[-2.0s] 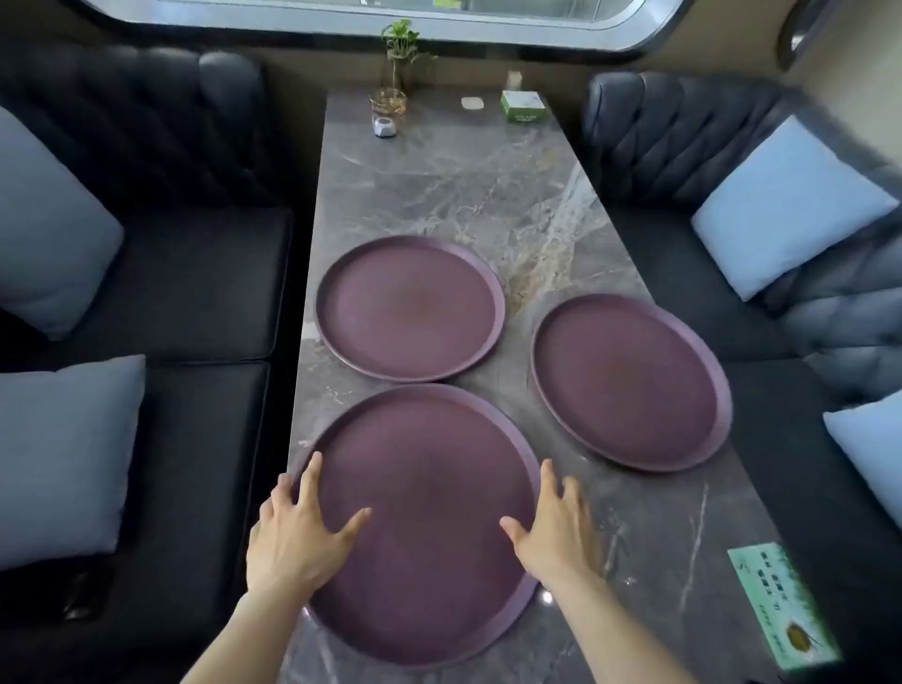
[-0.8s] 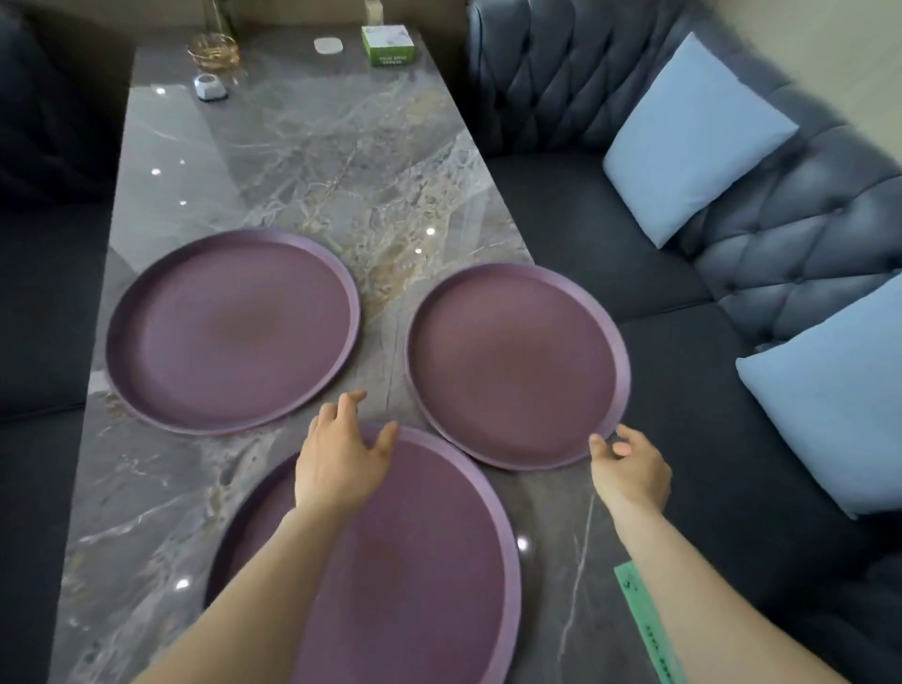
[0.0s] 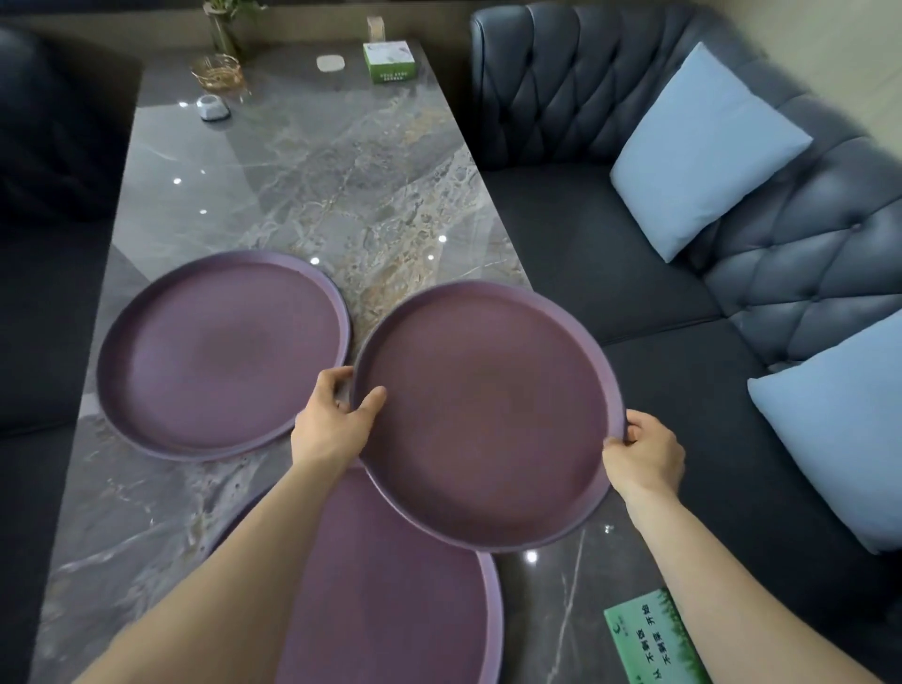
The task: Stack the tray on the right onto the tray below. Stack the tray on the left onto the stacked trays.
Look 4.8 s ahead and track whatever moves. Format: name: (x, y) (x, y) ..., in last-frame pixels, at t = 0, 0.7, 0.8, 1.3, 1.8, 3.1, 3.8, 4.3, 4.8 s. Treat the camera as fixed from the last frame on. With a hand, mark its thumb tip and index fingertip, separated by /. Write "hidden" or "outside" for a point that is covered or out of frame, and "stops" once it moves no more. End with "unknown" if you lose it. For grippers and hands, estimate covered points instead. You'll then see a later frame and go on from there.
round purple tray: (486, 413) (365, 613) (366, 614) (374, 606) (389, 561) (408, 556) stops
round purple tray: (224, 354) (224, 354) (224, 354) (224, 354) (224, 354) (224, 354) (226, 352) (245, 379) (310, 545)
left hand: (381, 389)/(354, 374) (165, 645)/(149, 649) (161, 656)/(146, 656) (175, 648)/(164, 645) (178, 588)/(174, 595) (163, 479)/(142, 479) (148, 383)/(114, 391) (106, 397)/(79, 400) (162, 537)/(145, 538)
right hand: (619, 448)/(610, 439) (498, 620)/(491, 608) (499, 621)/(492, 605) (510, 615)/(491, 613) (502, 554)/(498, 530) (408, 458)/(434, 427) (326, 316)/(358, 296) (386, 350)/(372, 339) (473, 513)/(453, 490)

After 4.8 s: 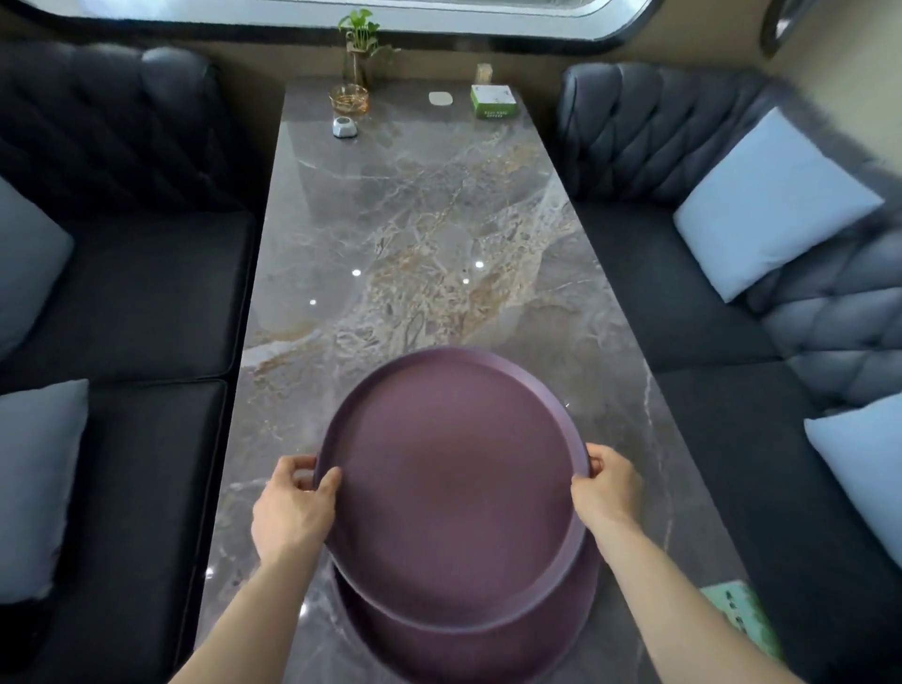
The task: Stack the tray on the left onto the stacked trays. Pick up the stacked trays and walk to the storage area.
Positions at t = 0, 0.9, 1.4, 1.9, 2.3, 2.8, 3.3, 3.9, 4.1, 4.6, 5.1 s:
round purple tray: (452, 488) (465, 547) (464, 521) (466, 500) (466, 500) (463, 498) (454, 469) (452, 359) (440, 341) (532, 482) hidden
left hand: (332, 465)/(317, 464) (342, 534)/(328, 513) (374, 508)/(335, 484) (468, 544)/(431, 456) (446, 504)/(416, 450) (389, 472)/(343, 458) (368, 453)/(323, 437) (320, 335)/(265, 311) (276, 297)/(211, 266) (249, 298)/(181, 230) outside
right hand: (585, 484)/(569, 461) (590, 533)/(596, 507) (587, 502)/(595, 473) (503, 514)/(522, 464) (521, 486)/(558, 437) (551, 479)/(595, 470) (546, 443)/(581, 426) (577, 308)/(608, 307) (611, 276)/(639, 279) (887, 377)/outside unknown

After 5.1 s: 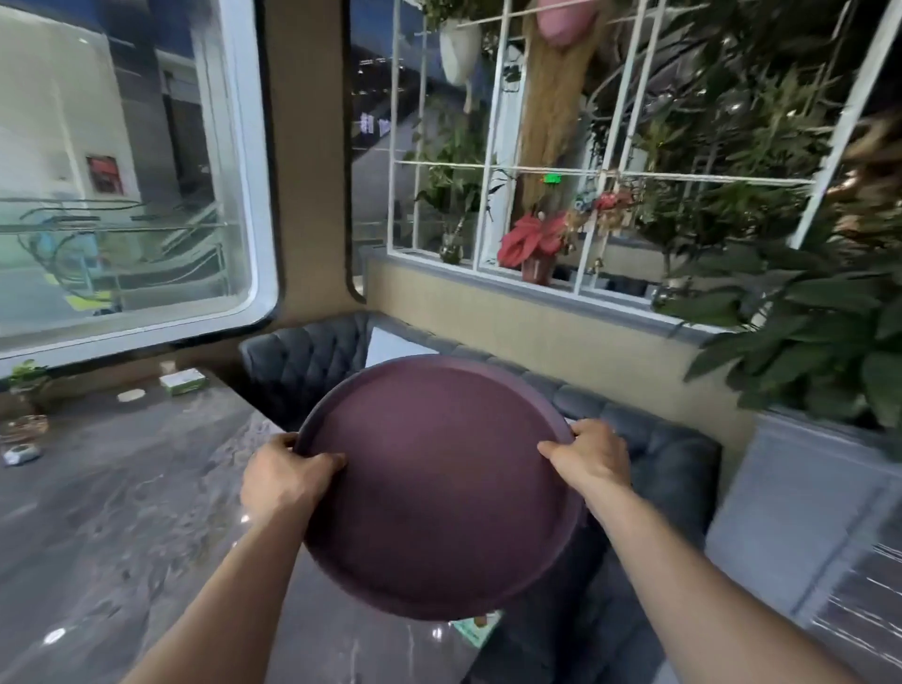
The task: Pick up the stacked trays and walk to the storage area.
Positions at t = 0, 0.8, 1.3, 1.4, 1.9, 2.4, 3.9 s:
round purple tray: (438, 485) outside hidden hidden hidden hidden hidden
left hand: (345, 457)/(314, 440) outside unknown

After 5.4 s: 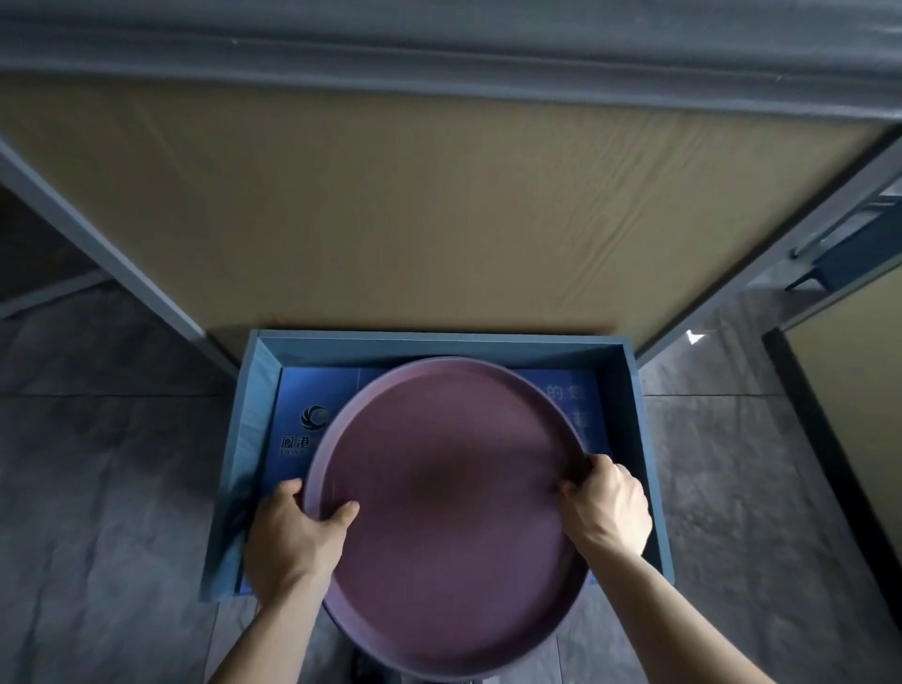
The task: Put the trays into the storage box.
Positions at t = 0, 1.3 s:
left hand: (360, 503)/(310, 492) (456, 559)/(401, 457)
right hand: (569, 482)/(587, 473) (502, 545)/(535, 462)

